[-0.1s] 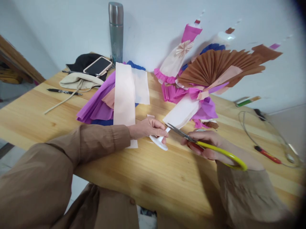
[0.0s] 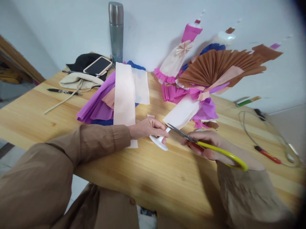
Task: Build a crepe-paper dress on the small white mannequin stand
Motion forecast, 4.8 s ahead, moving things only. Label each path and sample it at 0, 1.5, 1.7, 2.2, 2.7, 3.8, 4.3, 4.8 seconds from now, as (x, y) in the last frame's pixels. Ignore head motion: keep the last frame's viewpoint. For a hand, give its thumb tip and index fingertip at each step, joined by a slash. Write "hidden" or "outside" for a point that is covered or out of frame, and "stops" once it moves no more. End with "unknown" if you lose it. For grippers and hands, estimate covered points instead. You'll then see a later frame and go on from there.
scissors with yellow and red handles: (195, 142) (196, 141) (195, 141) (196, 141) (196, 142) (192, 140) (189, 139) (188, 139)
right hand: (203, 152)/(182, 147) (211, 150)/(183, 146) (209, 152)/(185, 148) (203, 153)/(182, 145) (202, 155)/(183, 145) (198, 150)/(183, 147) (189, 150)/(179, 144) (192, 150)/(179, 144)

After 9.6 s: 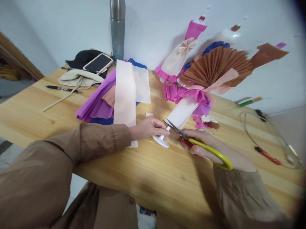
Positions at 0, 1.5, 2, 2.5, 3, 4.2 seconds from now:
scissors with yellow and red handles: (188, 139) (188, 139) (187, 139) (200, 149) (191, 137) (176, 134)
white mannequin stand with purple paper dress and brown fan: (199, 92) (198, 91) (199, 91) (192, 84) (191, 83) (191, 73)
left hand: (171, 134)/(165, 139) (171, 134)/(165, 137) (171, 135)/(166, 138) (172, 129)/(165, 133) (167, 122)/(164, 129) (170, 127)/(162, 130)
right hand: (191, 150)/(180, 145) (190, 149)/(179, 144) (185, 149)/(178, 144) (211, 164)/(188, 152) (197, 146)/(178, 138) (179, 132)/(178, 131)

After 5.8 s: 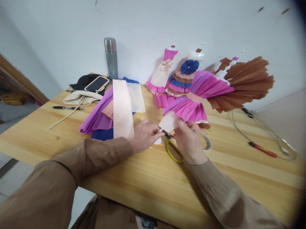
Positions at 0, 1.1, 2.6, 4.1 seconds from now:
white mannequin stand with purple paper dress and brown fan: (194, 98) (174, 93) (180, 95) (174, 91)

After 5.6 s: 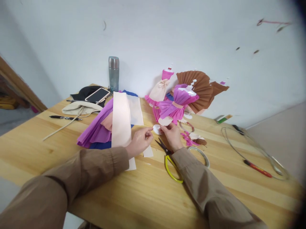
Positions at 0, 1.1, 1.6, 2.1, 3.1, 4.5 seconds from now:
small brown and cream pleated paper rosette: (198, 139) (198, 139) (198, 139) (198, 139) (197, 135) (160, 154)
left hand: (151, 136)/(153, 130) (165, 136)/(156, 145) unknown
right hand: (160, 126)/(160, 126) (177, 144)/(172, 140) (168, 150)/(164, 147) (169, 150)/(164, 147) (200, 135)/(195, 133) (159, 145)/(166, 151)

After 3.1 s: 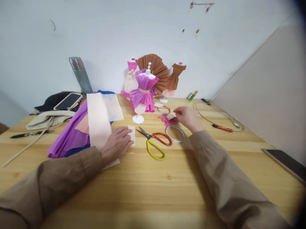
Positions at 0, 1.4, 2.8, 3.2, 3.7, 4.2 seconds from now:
small brown and cream pleated paper rosette: (172, 116) (136, 142) (133, 137) (128, 136) (131, 138) (128, 139)
left hand: (132, 141)/(129, 143) (132, 140)/(131, 140) (139, 148)/(134, 140) (128, 134)/(128, 136) (130, 134)/(132, 132) (133, 138)/(135, 138)
right hand: (174, 116)/(170, 115) (134, 134)/(142, 137) (135, 135)/(140, 135) (138, 135)/(138, 132) (133, 138)/(136, 129) (134, 137)/(137, 133)

